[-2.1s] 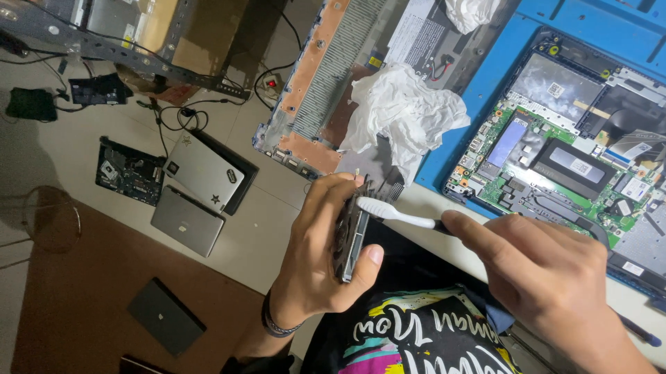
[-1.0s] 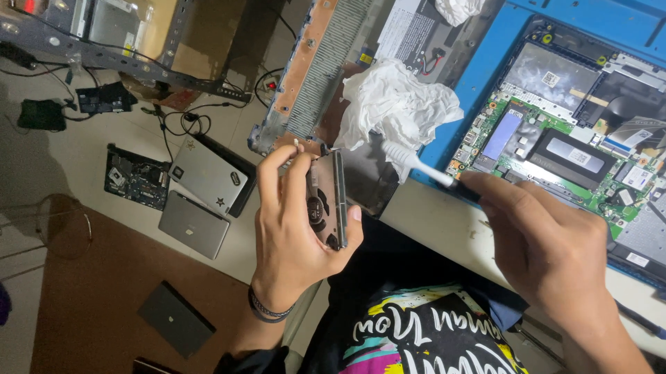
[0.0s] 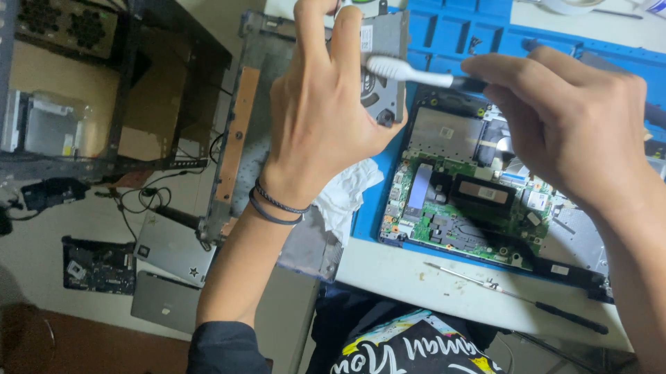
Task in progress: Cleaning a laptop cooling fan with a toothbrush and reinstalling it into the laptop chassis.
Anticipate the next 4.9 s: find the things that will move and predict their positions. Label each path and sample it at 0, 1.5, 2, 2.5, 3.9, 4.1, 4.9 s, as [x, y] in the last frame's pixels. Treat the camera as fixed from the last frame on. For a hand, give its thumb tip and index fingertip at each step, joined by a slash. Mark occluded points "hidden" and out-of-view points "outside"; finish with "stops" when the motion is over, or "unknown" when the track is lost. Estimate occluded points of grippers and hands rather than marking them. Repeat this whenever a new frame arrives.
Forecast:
gray laptop cooling fan: [373, 71] [546, 16] outside outside outside outside outside
white and black toothbrush: [456, 82] outside [631, 57] [642, 65] outside [619, 31] [641, 62]
left hand: [410, 93]/[359, 17] [551, 65]/outside [587, 29]/outside [583, 28]/outside outside outside [606, 40]/outside
right hand: [512, 65]/[486, 54] outside outside/[651, 44] outside outside outside/[650, 22] outside

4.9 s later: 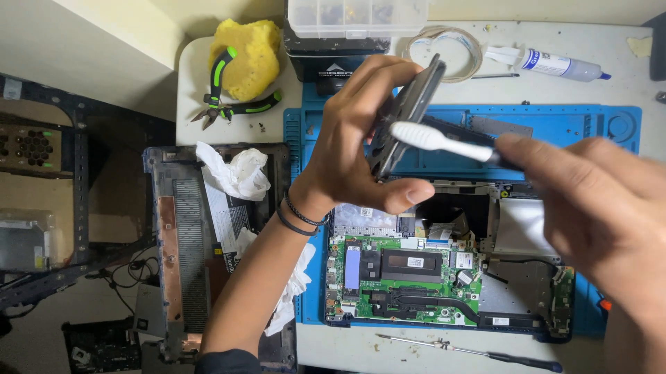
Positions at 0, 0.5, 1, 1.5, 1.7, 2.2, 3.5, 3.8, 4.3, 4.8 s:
gray laptop cooling fan: [406, 119] [415, 107] [389, 107] [404, 104] [414, 115] [450, 91] [428, 109] [423, 108] [442, 122] [462, 121]
white and black toothbrush: [493, 157] [582, 143] [528, 93] [561, 79] [486, 87] [553, 73] [522, 163] [543, 165] [524, 139] [516, 180]
left hand: [424, 187]/[426, 77] [433, 172]/[427, 83] [358, 144]/[450, 125] [434, 149]/[374, 75] [433, 169]/[390, 73] [362, 96]/[462, 59] [379, 79]/[484, 75] [374, 75]/[476, 70] [367, 102]/[475, 83] [405, 144]/[477, 66]
right hand: [543, 160]/[515, 138] [595, 165]/[577, 132] [557, 116]/[535, 91] [546, 120]/[535, 87] [458, 144]/[457, 114] [492, 133]/[496, 100] [536, 178]/[523, 166] [555, 184]/[553, 170] [555, 155]/[542, 134] [568, 180]/[551, 160]

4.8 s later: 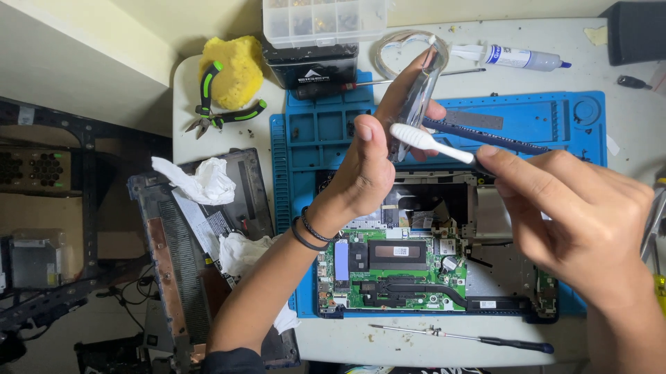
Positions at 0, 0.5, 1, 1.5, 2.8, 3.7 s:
gray laptop cooling fan: [414, 108] [409, 123] [402, 121] [380, 117] [374, 117] [390, 117]
white and black toothbrush: [477, 161] [491, 176] [462, 180] [529, 156] [509, 170] [468, 107]
left hand: [358, 128]/[429, 60] [355, 86]/[417, 47] [345, 82]/[399, 78] [334, 85]/[386, 87] [322, 92]/[387, 38] [340, 89]/[390, 19]
right hand: [523, 158]/[503, 140] [526, 181]/[500, 168] [529, 183]/[483, 172] [556, 170]/[535, 152] [539, 187]/[526, 167] [423, 172]/[444, 134]

